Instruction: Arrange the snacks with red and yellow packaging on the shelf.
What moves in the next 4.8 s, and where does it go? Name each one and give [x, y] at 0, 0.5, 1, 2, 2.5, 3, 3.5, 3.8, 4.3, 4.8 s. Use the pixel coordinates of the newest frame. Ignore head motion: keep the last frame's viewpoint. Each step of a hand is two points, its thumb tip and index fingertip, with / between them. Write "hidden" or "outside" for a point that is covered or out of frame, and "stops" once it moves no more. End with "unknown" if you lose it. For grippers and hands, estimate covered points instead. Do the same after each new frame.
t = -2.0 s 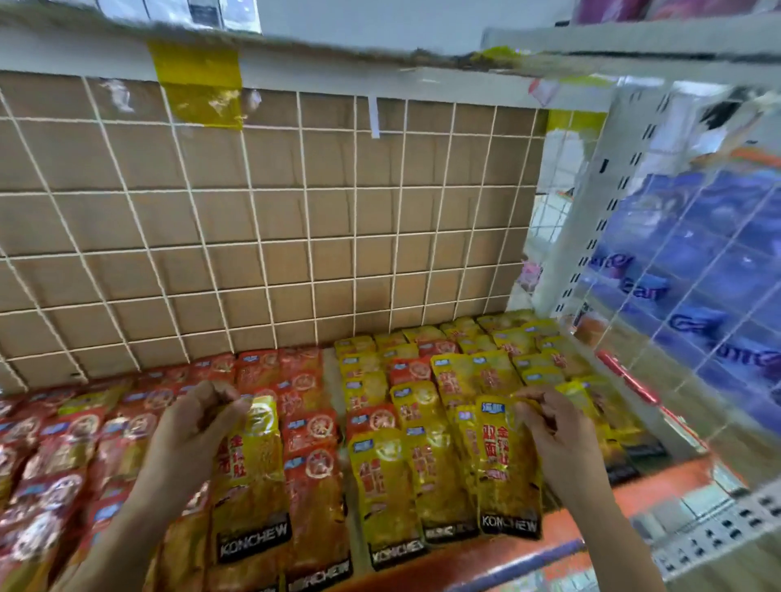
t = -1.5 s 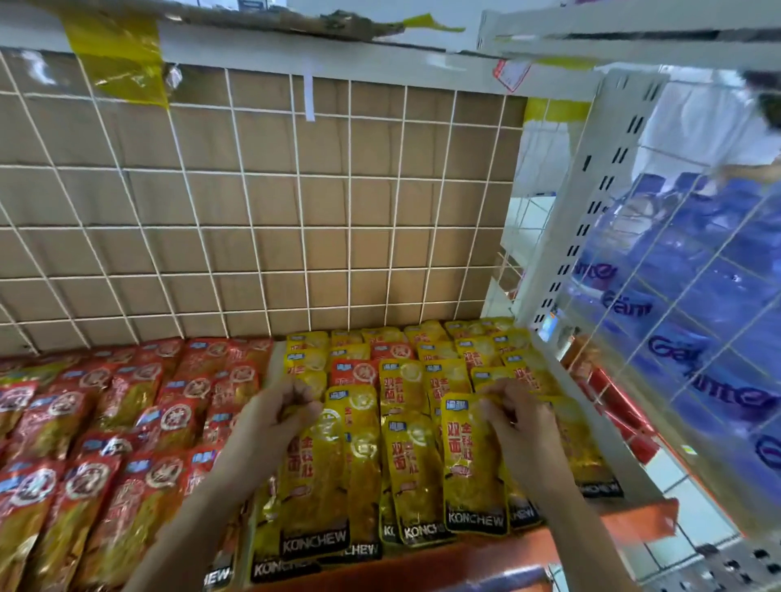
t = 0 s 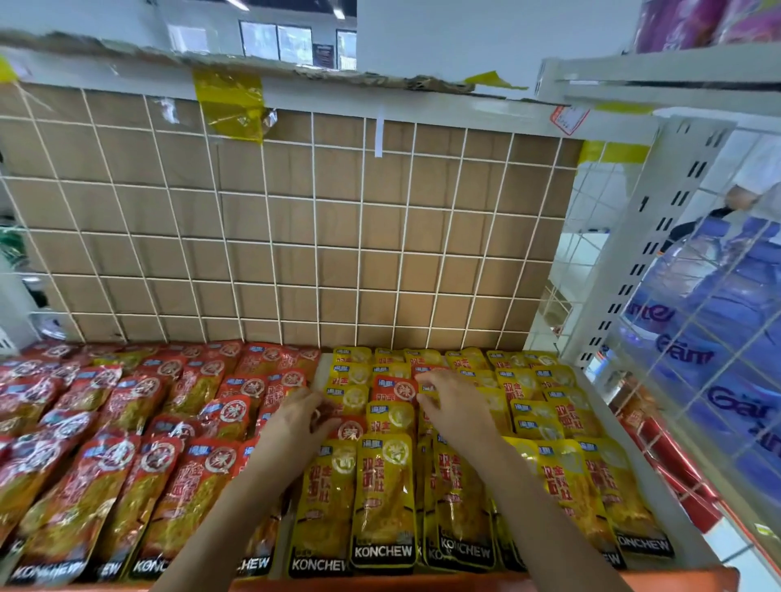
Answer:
red Konchew snack packet: [349, 430] [348, 430] [342, 401] [292, 412] [147, 496] outside outside [21, 497] [41, 495] [62, 504]
red Konchew snack packet: [393, 391] [389, 389] [392, 380] [450, 415] [433, 481] [308, 475] [230, 495] [231, 500] [239, 502] [247, 503]
left hand: [339, 413]/[335, 397] [348, 424]/[342, 408] [341, 385]/[339, 385] [288, 350]/[292, 357] [152, 415]/[147, 422] [4, 432]/outside [29, 423]/[17, 430] [74, 424]/[66, 426] [90, 422]/[78, 424] [112, 439]/[111, 428]
right hand: [416, 384]/[413, 366] [395, 387]/[398, 366] [398, 361]/[403, 364] [455, 357]/[454, 358] [436, 415]/[431, 418] [308, 410]/[295, 412] [229, 425]/[220, 427] [228, 431]/[218, 431] [224, 431]/[219, 432] [220, 433]/[229, 425]

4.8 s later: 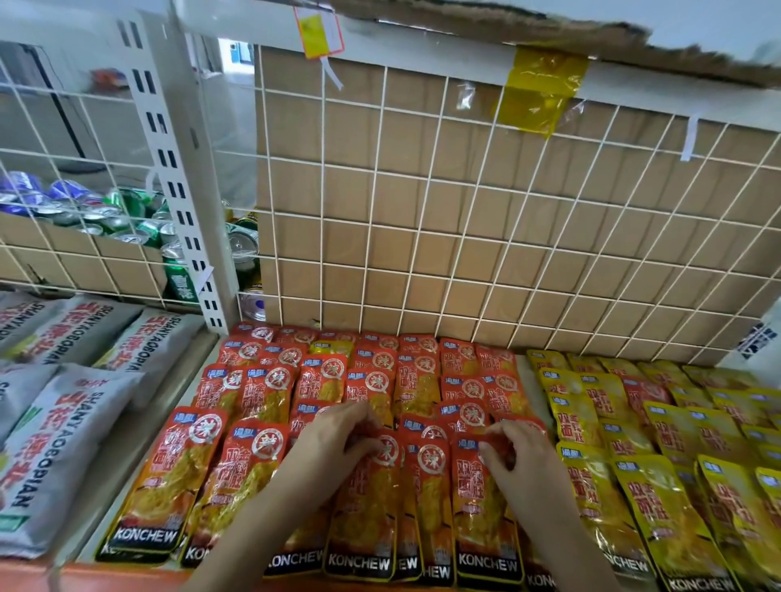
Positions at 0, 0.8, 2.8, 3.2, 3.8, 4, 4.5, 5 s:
red Konchew snack packet: [365, 503] [508, 514] stops
yellow Konchew snack packet: [331, 347] [337, 346] hidden [514, 488] [668, 526] [678, 527] [708, 534] [685, 525]
left hand: [384, 438]/[380, 426] [335, 346]/[334, 328] unknown
right hand: [477, 439]/[481, 431] [435, 410]/[440, 380] [526, 441]/[516, 408] [664, 483]/[645, 451] [735, 478]/[713, 433] [734, 477]/[705, 432] [777, 495]/[695, 435] [694, 419]/[682, 386]

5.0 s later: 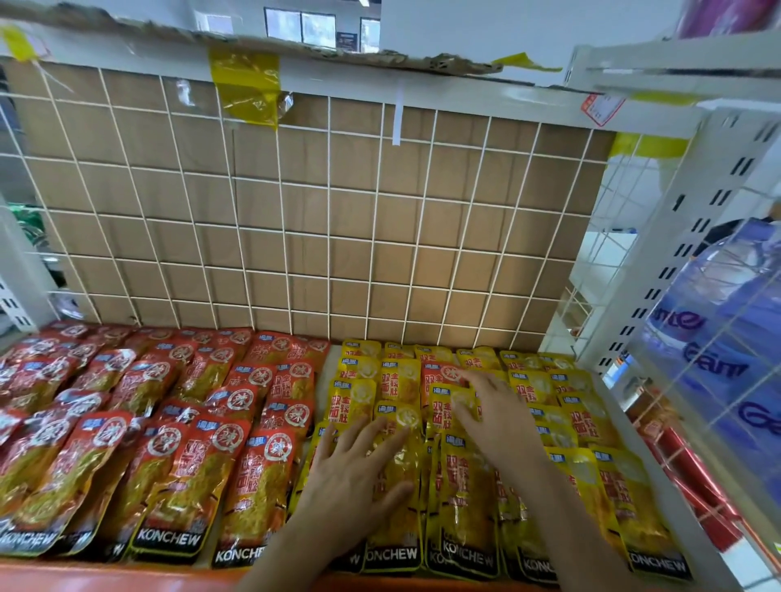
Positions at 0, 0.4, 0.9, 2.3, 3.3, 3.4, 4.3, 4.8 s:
red Konchew snack packet: [441, 377] [435, 375] [445, 362] [402, 421] [273, 487] [260, 485] [266, 472] [266, 472]
left hand: [413, 471]/[402, 447] [411, 471]/[393, 445] [411, 481]/[401, 410] [270, 440]/[277, 397] [64, 440]/[116, 404] [64, 440]/[107, 411] outside outside
right hand: [450, 394]/[455, 365] [437, 370]/[440, 353] [456, 337]/[457, 332] [422, 371]/[423, 374] [275, 456]/[286, 428] [266, 445]/[276, 413] [102, 404]/[125, 367] [45, 377]/[84, 341]

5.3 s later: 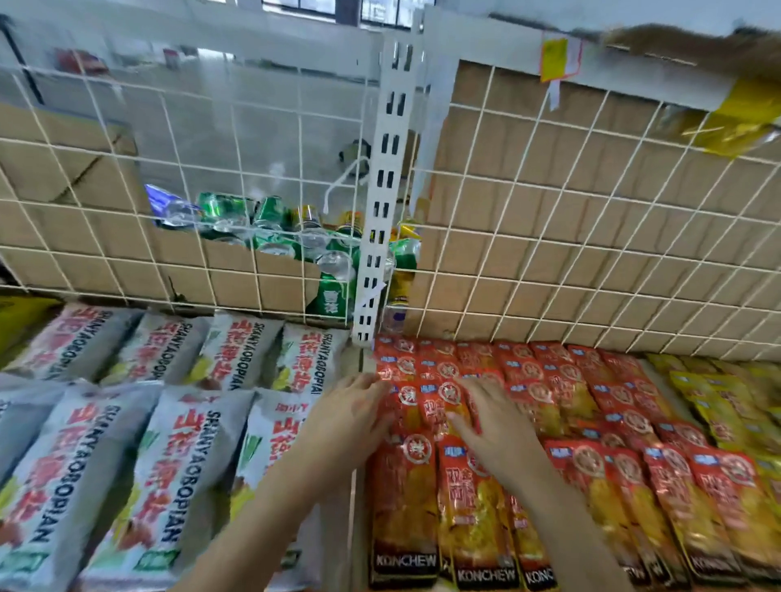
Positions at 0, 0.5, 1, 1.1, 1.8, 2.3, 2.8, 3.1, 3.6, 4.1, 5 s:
red Konchew snack packet: [404, 507] [404, 507] [404, 507] [404, 507] [404, 507] [405, 505] [410, 497] [438, 452] [463, 458] [464, 470] [402, 503]
red Konchew snack packet: hidden hidden hidden hidden hidden hidden [401, 577] [395, 540] [400, 492] [398, 460] [396, 421]
left hand: [398, 402]/[398, 368] [411, 398]/[416, 377] [392, 383]/[386, 373] [392, 383]/[387, 377] [393, 367]/[390, 356] [404, 428]/[405, 419] [382, 414]/[392, 406] [390, 440]/[398, 418] [389, 417]/[403, 410] [394, 397]/[396, 378] [371, 394]/[385, 387]
right hand: [445, 404]/[450, 364] [427, 398]/[428, 361] [429, 400]/[431, 363] [430, 400]/[431, 363] [443, 401]/[431, 365] [421, 415]/[415, 406] [426, 421]/[432, 432] [472, 401]/[470, 407] [496, 408]/[493, 415] [492, 410]/[492, 419] [406, 420]/[403, 424]

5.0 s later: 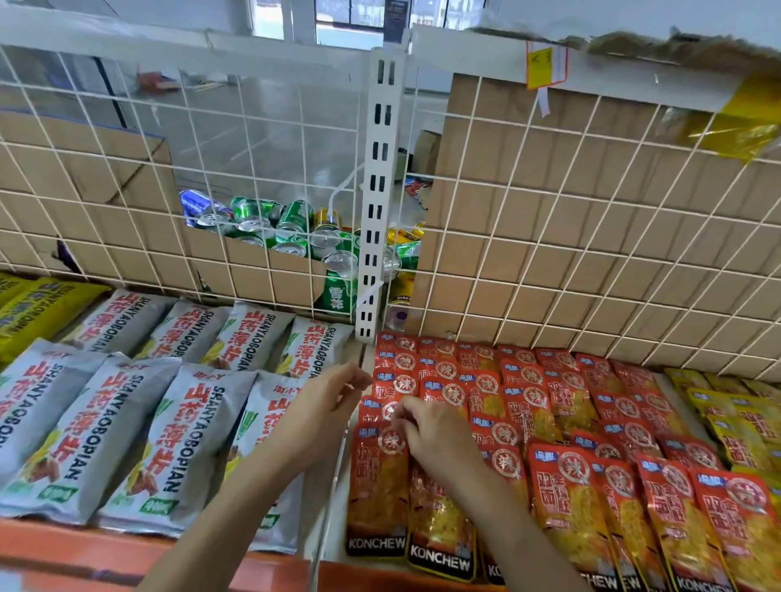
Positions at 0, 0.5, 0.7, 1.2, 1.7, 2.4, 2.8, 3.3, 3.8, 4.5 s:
red Konchew snack packet: [379, 486] [386, 496] [391, 498] [393, 502] [392, 503] [392, 503] [400, 503] [403, 497] stops
red Konchew snack packet: [442, 515] [433, 507] [431, 506] [448, 506] [434, 499] [440, 505] [453, 502] [480, 495] stops
left hand: [359, 382]/[373, 377] [411, 463]/[383, 398] [407, 480]/[378, 403] [399, 475]/[380, 406] [405, 468]/[384, 403] [406, 463]/[384, 400] [409, 469]/[394, 403] [409, 474]/[359, 402] [406, 476]/[361, 409] [412, 481]/[364, 410]
right hand: [392, 410]/[390, 414] [404, 426]/[406, 409] [409, 494]/[411, 419] [423, 495]/[416, 456] [429, 467]/[443, 463] [412, 493]/[423, 423] [426, 500]/[433, 442] [392, 391]/[391, 376] [407, 390]/[412, 397] [400, 394]/[406, 398]

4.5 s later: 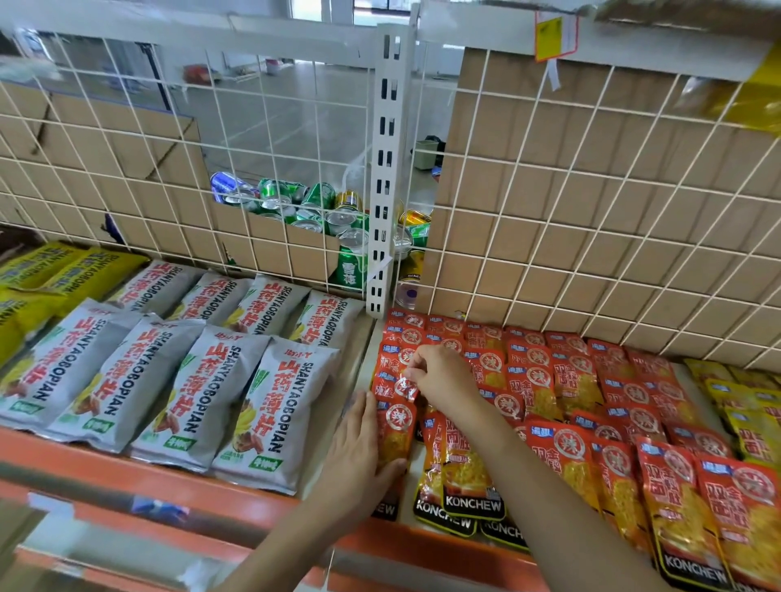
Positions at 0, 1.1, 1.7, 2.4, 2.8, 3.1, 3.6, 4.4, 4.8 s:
left hand: [407, 443]/[366, 376] [421, 428]/[419, 372] [421, 425]/[414, 369] [421, 426]/[412, 368] [421, 438]/[414, 377] [423, 439]/[412, 375] [425, 437]/[410, 373] [423, 360]/[417, 326] [435, 368]/[430, 330]
right hand: [404, 365]/[409, 369] [405, 349]/[407, 336] [406, 345]/[401, 342] [402, 352]/[408, 354] [405, 369]/[417, 376] [406, 368]/[421, 376] [404, 367]/[415, 371] [455, 346]/[457, 330] [446, 338]/[455, 332]

